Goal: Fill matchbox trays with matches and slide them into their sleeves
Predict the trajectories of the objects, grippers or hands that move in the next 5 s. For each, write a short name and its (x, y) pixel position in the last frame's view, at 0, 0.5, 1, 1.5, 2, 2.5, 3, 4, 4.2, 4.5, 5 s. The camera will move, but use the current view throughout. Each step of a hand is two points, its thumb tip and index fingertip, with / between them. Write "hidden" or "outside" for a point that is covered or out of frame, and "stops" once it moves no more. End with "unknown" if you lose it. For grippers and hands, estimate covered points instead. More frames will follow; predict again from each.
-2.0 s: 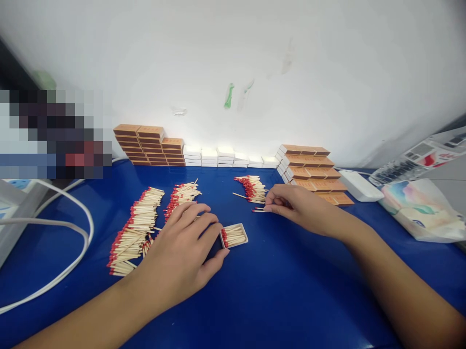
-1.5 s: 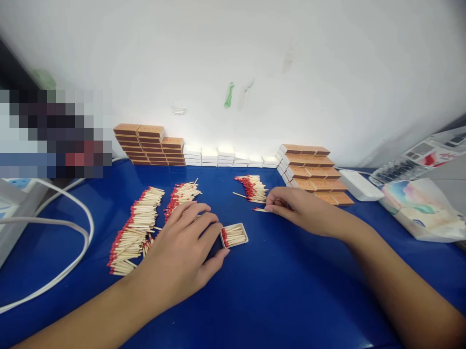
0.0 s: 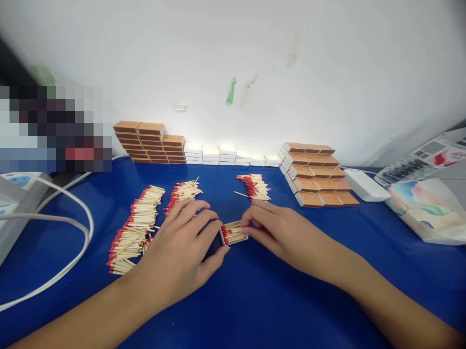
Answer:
small bunch of red-tipped matches: hidden (258, 199) (256, 204) (236, 227) hidden hidden hidden hidden hidden hidden hidden
small bunch of red-tipped matches: hidden hidden hidden hidden hidden hidden (257, 199) (256, 215) stops
right hand: (246, 227)/(247, 230) (264, 200)/(267, 206) (263, 203)/(267, 208) (245, 225)/(244, 229) (249, 224)/(248, 227) (249, 224)/(248, 229) (263, 201)/(264, 203) (265, 213)/(269, 219) (263, 214)/(269, 218) (266, 208)/(269, 213) (266, 216)/(271, 220)

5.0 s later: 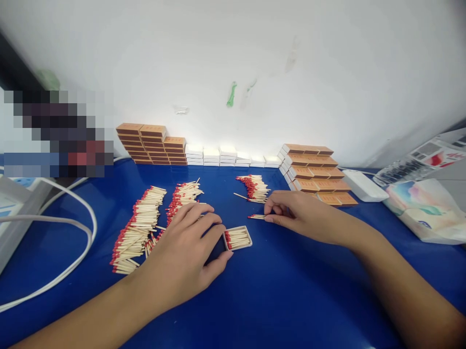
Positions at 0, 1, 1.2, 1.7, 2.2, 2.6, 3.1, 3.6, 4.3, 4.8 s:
small bunch of red-tipped matches: (258, 217) (238, 237) (236, 239) (236, 240) hidden hidden hidden hidden hidden hidden
small bunch of red-tipped matches: hidden hidden hidden hidden (254, 221) (257, 209) (255, 202) (254, 206) (249, 209) (237, 233)
right hand: (266, 216)/(271, 220) (249, 236)/(249, 242) (244, 240)/(248, 247) (244, 239)/(247, 246) (257, 218)/(265, 223) (258, 207)/(262, 213) (257, 203)/(259, 207) (255, 208)/(258, 209) (253, 209)/(255, 213) (240, 228)/(241, 230)

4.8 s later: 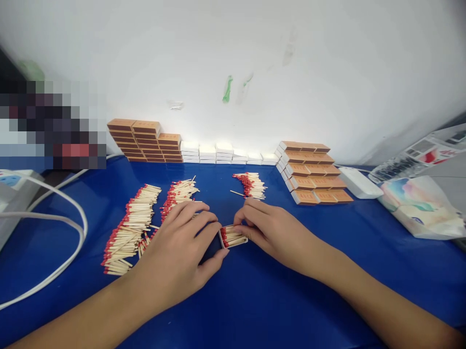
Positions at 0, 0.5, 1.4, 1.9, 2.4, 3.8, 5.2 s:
right hand: (236, 227)/(238, 228) (256, 201)/(255, 202) (263, 198)/(264, 202) (263, 198)/(258, 200) (261, 199)/(253, 199) (257, 200)/(257, 204) (258, 203)/(264, 208)

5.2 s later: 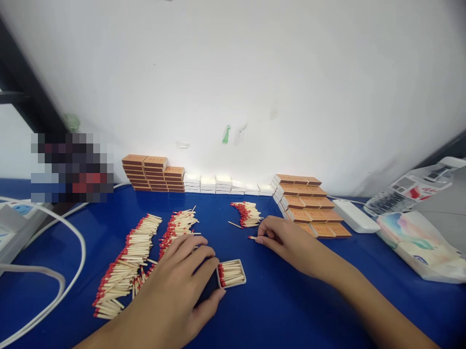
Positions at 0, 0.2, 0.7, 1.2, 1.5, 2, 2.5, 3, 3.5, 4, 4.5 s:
white matchbox tray: (232, 274) (229, 270) (230, 267) (231, 267) (230, 269) (230, 268) (230, 263) (235, 252) (236, 249) (253, 236) (244, 247)
orange matchbox sleeve: (155, 161) (155, 161) (155, 161) (155, 161) (155, 161) (155, 161) (155, 161) (155, 160) (154, 156) (218, 258) (218, 254)
small bunch of red-tipped matches: (254, 238) (252, 240) (230, 264) (231, 264) hidden hidden hidden hidden hidden hidden hidden
left hand: (223, 281)/(223, 270) (220, 275)/(222, 264) (221, 275)/(220, 260) (222, 276)/(219, 261) (222, 278)/(220, 263) (221, 278)/(221, 259) (189, 217)/(186, 202) (172, 161)/(155, 154) (167, 153)/(156, 155) (218, 261)/(216, 257) (220, 267)/(211, 251)
right hand: (258, 236)/(264, 242) (257, 236)/(262, 243) (235, 267)/(236, 269) (240, 263)/(238, 267) (239, 267)/(234, 265) (242, 257)/(241, 255) (238, 277)/(241, 260) (240, 266)/(247, 252) (241, 263)/(249, 249) (259, 246)/(269, 238) (249, 261)/(262, 250)

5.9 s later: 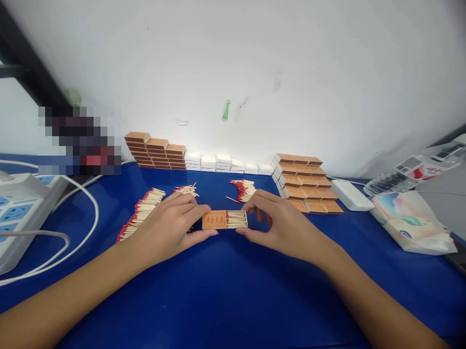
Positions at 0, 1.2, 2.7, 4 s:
orange matchbox sleeve: (215, 220) (219, 223) (224, 220) (227, 233)
left hand: (214, 230)/(209, 212) (222, 235)/(212, 218) (223, 234)/(216, 213) (226, 243)/(222, 226)
right hand: (240, 229)/(246, 218) (230, 213)/(230, 214) (277, 184)/(283, 188) (278, 186)/(296, 179)

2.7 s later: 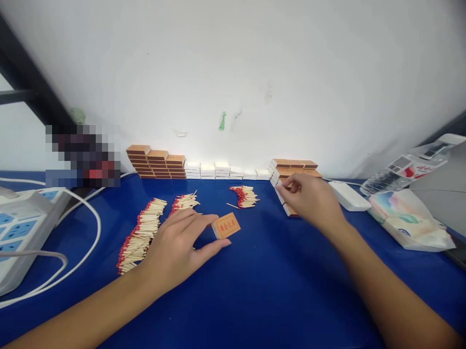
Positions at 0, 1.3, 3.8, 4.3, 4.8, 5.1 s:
orange matchbox sleeve: (226, 227) (230, 240) (232, 246) (232, 246) (233, 246) (229, 230)
left hand: (226, 241)/(218, 220) (229, 249)/(224, 232) (231, 255)/(227, 237) (231, 256)/(227, 238) (231, 255)/(227, 237) (229, 243)/(222, 222)
right hand: (276, 188)/(282, 192) (277, 190)/(294, 183) unknown

